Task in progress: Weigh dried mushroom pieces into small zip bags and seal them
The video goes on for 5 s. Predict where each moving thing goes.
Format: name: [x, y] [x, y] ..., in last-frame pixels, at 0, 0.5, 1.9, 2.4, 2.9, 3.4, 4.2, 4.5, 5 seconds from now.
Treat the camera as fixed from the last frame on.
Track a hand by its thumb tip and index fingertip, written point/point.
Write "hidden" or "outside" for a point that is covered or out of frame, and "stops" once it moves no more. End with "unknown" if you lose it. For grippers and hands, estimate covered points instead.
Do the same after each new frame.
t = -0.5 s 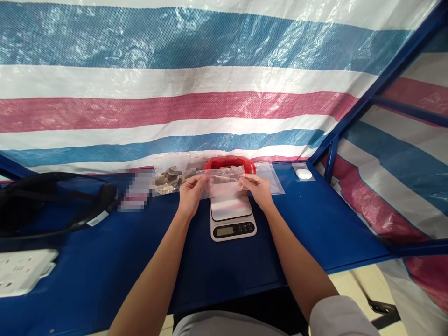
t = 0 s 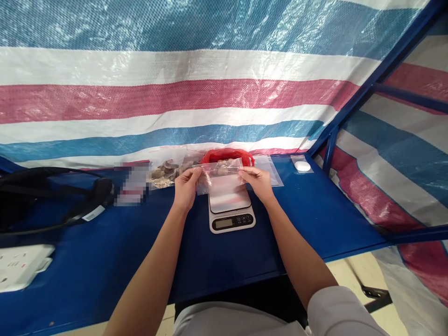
clear empty zip bag: [222, 177] [219, 181] [227, 187] [229, 186] [267, 176] [268, 165] [266, 168] stops
left hand: [203, 169]/[203, 172] [204, 171]/[203, 170] [223, 168]/[222, 171] [224, 168]/[223, 171] [253, 166]/[254, 168] [269, 181]/[269, 179] [269, 187]/[266, 185] stops
right hand: [240, 173]/[238, 171] [238, 174]/[236, 171] [232, 168]/[231, 171] [237, 166]/[235, 169] [277, 158]/[274, 159] [268, 151]/[267, 154] [266, 161]/[261, 156] [258, 168]/[252, 164] [258, 168]/[251, 163]

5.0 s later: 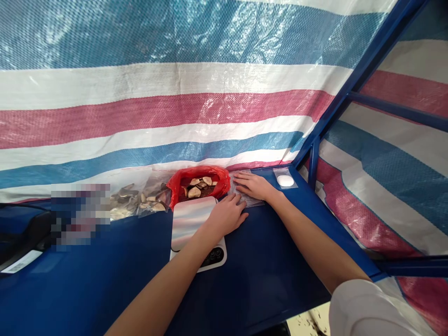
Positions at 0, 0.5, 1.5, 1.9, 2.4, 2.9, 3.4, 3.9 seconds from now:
left hand: [247, 214]/[245, 205] [231, 211]/[232, 203] [171, 232]/[174, 214] [171, 232]/[173, 215] [162, 227]/[167, 212] [138, 209]/[146, 196] [135, 204]/[143, 191] [131, 201]/[141, 192]
right hand: [238, 187]/[231, 181] [246, 199]/[239, 194] [231, 225]/[226, 211] [231, 225]/[226, 211] [231, 221]/[225, 210] [228, 216]/[223, 208] stops

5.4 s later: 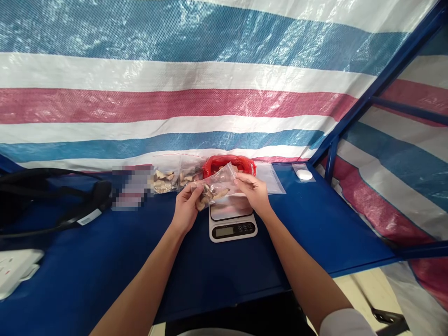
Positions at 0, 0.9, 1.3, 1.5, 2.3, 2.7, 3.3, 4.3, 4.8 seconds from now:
clear zip bag for mushroom pieces: [218, 187] [216, 193] [215, 189] [214, 191] [214, 192] [213, 192] stops
left hand: [205, 187]/[204, 187] [223, 171]/[221, 183] [225, 167]/[223, 177] [226, 170]/[223, 179] [226, 175]/[223, 181] [225, 177]/[222, 182] [224, 178]/[222, 183] [224, 177]/[221, 182] [222, 180]/[219, 184]
right hand: [235, 182]/[233, 175] [227, 181]/[221, 178] [224, 175]/[220, 175] [222, 176]/[219, 179] [225, 179]/[224, 185] [223, 179]/[222, 185] [225, 180]/[223, 186] [224, 179]/[223, 184] [224, 181]/[226, 189]

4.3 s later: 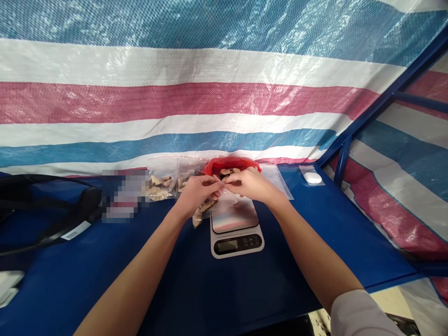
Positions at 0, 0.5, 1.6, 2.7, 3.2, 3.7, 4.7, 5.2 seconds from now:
clear zip bag for mushroom pieces: [214, 203] [213, 203] [214, 199] [216, 199] [218, 198] [217, 200] [216, 176] [220, 161]
left hand: [227, 185]/[224, 189] [225, 188]/[222, 192] [221, 182]/[217, 188] [220, 190]/[218, 174] [225, 195]/[222, 179] [225, 195]/[225, 182] [215, 181]/[207, 173] [222, 161]/[212, 156]
right hand: [228, 185]/[226, 192] [227, 188]/[230, 197] [229, 183]/[227, 188] [229, 185]/[226, 187] [232, 179]/[228, 177] [224, 187]/[225, 193] [241, 168]/[239, 169] [245, 160]/[242, 160]

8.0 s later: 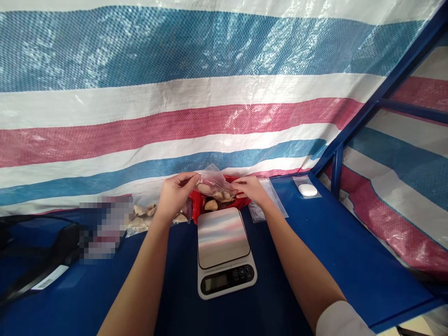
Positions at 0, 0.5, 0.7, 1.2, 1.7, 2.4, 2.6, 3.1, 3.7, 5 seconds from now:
clear zip bag for mushroom pieces: [214, 184] [214, 184] [212, 183] [209, 180] [209, 185] [208, 178] [207, 178] [206, 184] [213, 211] [206, 237]
left hand: [200, 177]/[200, 177] [201, 182]/[200, 182] [198, 180]/[199, 182] [194, 174]/[195, 176] [198, 176]/[199, 179] [196, 167]/[196, 171] [198, 167]/[197, 171] [194, 173]/[194, 177] [194, 207]/[196, 207] [207, 217]/[205, 211]
right hand: [231, 186]/[229, 187] [230, 188]/[229, 190] [228, 187]/[227, 189] [226, 187]/[225, 189] [223, 191]/[223, 192] [225, 183]/[223, 186] [224, 184]/[223, 187] [230, 178]/[228, 177] [234, 205]/[233, 201] [228, 215]/[228, 211]

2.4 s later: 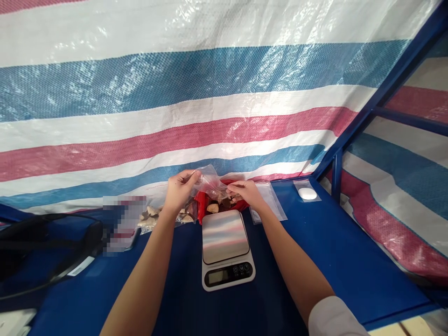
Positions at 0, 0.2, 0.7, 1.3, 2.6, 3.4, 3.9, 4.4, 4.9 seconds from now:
clear zip bag for mushroom pieces: [211, 183] [211, 183] [210, 188] [215, 213] [210, 236] [216, 229] [215, 239] [220, 239] [251, 226]
left hand: [201, 173]/[201, 177] [202, 173]/[202, 177] [199, 179]/[199, 182] [199, 209]/[201, 209] [210, 218]/[209, 213] [208, 212]/[210, 210] [212, 215]/[214, 214] [215, 217]/[215, 218] [237, 204]/[239, 205]
right hand: [227, 187]/[225, 190] [226, 188]/[225, 191] [231, 183]/[229, 182] [234, 208]/[234, 204] [229, 216]/[229, 213] [227, 209]/[227, 207] [222, 215]/[223, 212] [224, 215]/[225, 214] [258, 203]/[255, 200]

